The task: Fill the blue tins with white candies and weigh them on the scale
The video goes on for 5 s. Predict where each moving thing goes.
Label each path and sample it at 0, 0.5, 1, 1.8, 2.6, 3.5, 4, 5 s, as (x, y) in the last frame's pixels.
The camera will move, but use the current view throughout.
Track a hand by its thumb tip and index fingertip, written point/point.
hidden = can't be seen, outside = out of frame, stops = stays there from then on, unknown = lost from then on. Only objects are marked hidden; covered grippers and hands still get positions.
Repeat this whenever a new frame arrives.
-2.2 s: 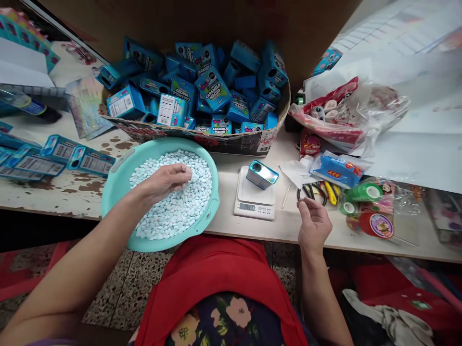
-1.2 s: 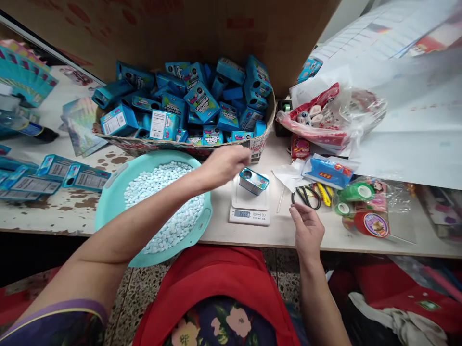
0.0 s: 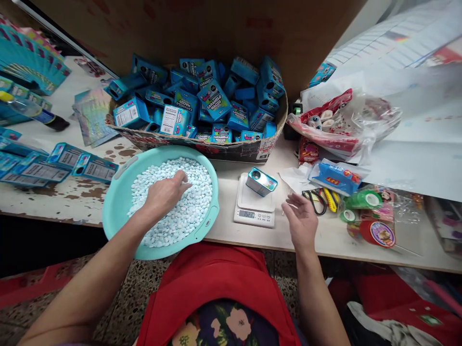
blue candy tin: (261, 183) (253, 185) (110, 150) (77, 170) stops
blue candy tin: (214, 101) (214, 101) (214, 101) (220, 140) (205, 189) (179, 190) stops
left hand: (190, 184)/(186, 181) (248, 178)/(245, 172) (118, 158)/(98, 148) (159, 205)/(153, 192) (166, 177)/(168, 180) (143, 157)/(142, 160) (139, 154)/(143, 162) (138, 153)/(145, 164)
right hand: (280, 202)/(290, 192) (250, 193)/(254, 183) (223, 140)/(232, 114) (206, 165)/(220, 100) (195, 188)/(204, 174) (168, 201)/(170, 185) (169, 201)/(173, 185) (172, 203)/(175, 188)

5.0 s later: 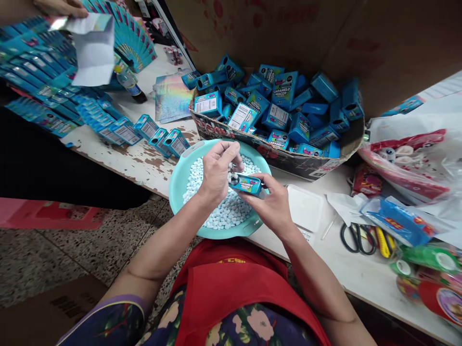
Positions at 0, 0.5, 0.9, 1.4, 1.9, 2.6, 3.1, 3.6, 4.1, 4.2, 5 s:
blue candy tin: (245, 185) (256, 183) (265, 178) (253, 183) (242, 184) (248, 182) (246, 182) (242, 184) (271, 189) (275, 189) (311, 204)
left hand: (242, 142)/(238, 153) (226, 136)/(228, 144) unknown
right hand: (240, 192)/(246, 180) (249, 190)/(258, 176) (260, 186)/(272, 170) (248, 189)/(257, 176) (236, 190)/(242, 178) (241, 189)/(247, 176) (242, 187)/(247, 175) (238, 190)/(243, 178) (262, 195)/(273, 180) (271, 199)/(283, 183) (356, 219)/(374, 214)

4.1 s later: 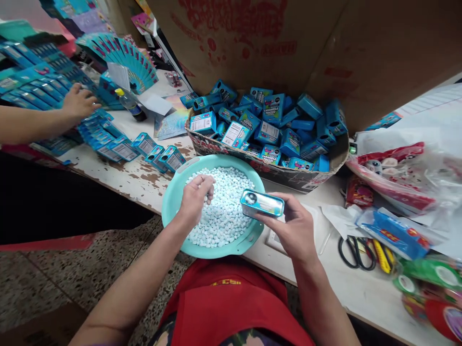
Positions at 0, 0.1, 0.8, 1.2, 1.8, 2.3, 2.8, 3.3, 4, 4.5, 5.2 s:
blue candy tin: (262, 204) (266, 203) (305, 217) (305, 217) (306, 217) (262, 198) (266, 200) (277, 197) (303, 215) (303, 215) (283, 201)
left hand: (218, 181)/(216, 186) (225, 200)/(223, 194) (224, 202)/(224, 202) (226, 198)/(222, 193) (243, 200)/(240, 194) (235, 178)/(245, 180) (237, 184)/(244, 184) (238, 184)/(241, 183) (224, 192)/(228, 186) (225, 192)/(228, 188) (239, 181)/(252, 186)
right hand: (253, 211)/(263, 195) (261, 214)/(272, 198) (348, 232)/(366, 226) (348, 246)/(355, 243) (307, 226)/(319, 217) (265, 206)/(263, 193) (267, 207)/(270, 193) (283, 207)/(290, 194) (328, 231)/(339, 224) (339, 243)/(344, 240) (287, 206)/(289, 198)

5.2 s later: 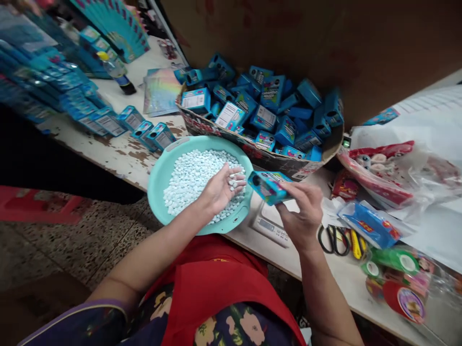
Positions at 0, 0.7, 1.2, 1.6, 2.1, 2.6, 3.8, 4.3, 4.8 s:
blue candy tin: (270, 186) (275, 179) (295, 205) (293, 204) (293, 204) (295, 207) (125, 136) stops
blue candy tin: (230, 116) (230, 116) (230, 116) (230, 116) (230, 116) (230, 116) (228, 116) (273, 153) (254, 198)
left hand: (228, 164)/(241, 170) (217, 160)/(220, 163) (201, 166)/(206, 167) (207, 174)/(212, 172) (213, 179)/(216, 175) (232, 189)/(235, 179) (140, 143)/(113, 132) (208, 165)/(203, 159) (223, 172)/(219, 172)
right hand: (273, 192)/(275, 184) (272, 190)/(280, 181) (292, 212)/(305, 206) (333, 232)/(335, 230) (320, 231)/(324, 229) (291, 215)/(303, 208) (225, 108)/(236, 110) (277, 141)/(288, 131) (240, 197)/(251, 183)

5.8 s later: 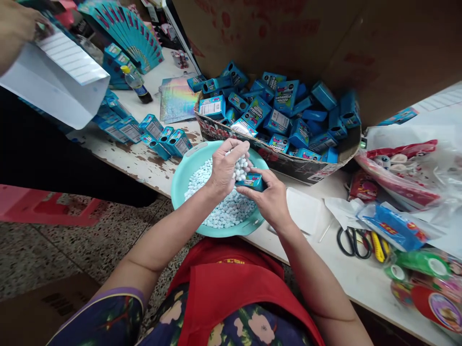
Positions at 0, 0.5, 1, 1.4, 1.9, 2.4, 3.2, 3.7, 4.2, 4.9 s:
blue candy tin: (249, 183) (251, 184) (250, 184) (264, 183) (258, 180) (247, 183) (247, 181) (247, 181) (248, 182) (285, 186)
left hand: (249, 141)/(241, 149) (251, 143)/(243, 159) (254, 146)/(247, 160) (245, 174)/(246, 170) (233, 173)/(229, 177) (238, 144)/(231, 150) (243, 139)/(236, 153) (235, 133)/(234, 154) (248, 138)/(240, 158) (230, 190)/(228, 183)
right hand: (238, 184)/(245, 169) (239, 186)/(247, 169) (239, 188)/(246, 170) (255, 188)/(266, 170) (250, 184)/(260, 167) (235, 189)/(244, 173) (236, 185)/(244, 171) (238, 185)/(247, 171) (237, 186)/(245, 172) (293, 190)/(302, 177)

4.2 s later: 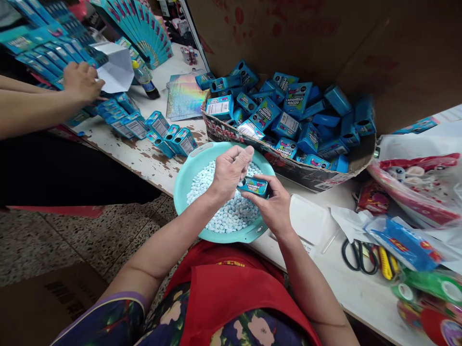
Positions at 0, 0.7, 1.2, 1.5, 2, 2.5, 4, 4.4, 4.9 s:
blue candy tin: (253, 187) (292, 195) (319, 216) stops
left hand: (258, 144)/(247, 164) (233, 193)/(232, 186) (240, 193)/(235, 193) (223, 164)/(221, 169) (218, 157)/(222, 166) (241, 182)/(238, 185) (237, 190)/(234, 183) (242, 192)/(238, 187) (242, 193)/(238, 188)
right hand: (242, 191)/(251, 177) (301, 200)/(312, 187) (316, 219)/(331, 211) (371, 238)/(365, 231) (358, 238)/(357, 227) (320, 220)/(328, 215) (323, 226)/(339, 218) (360, 240)/(363, 237) (337, 236)/(348, 228)

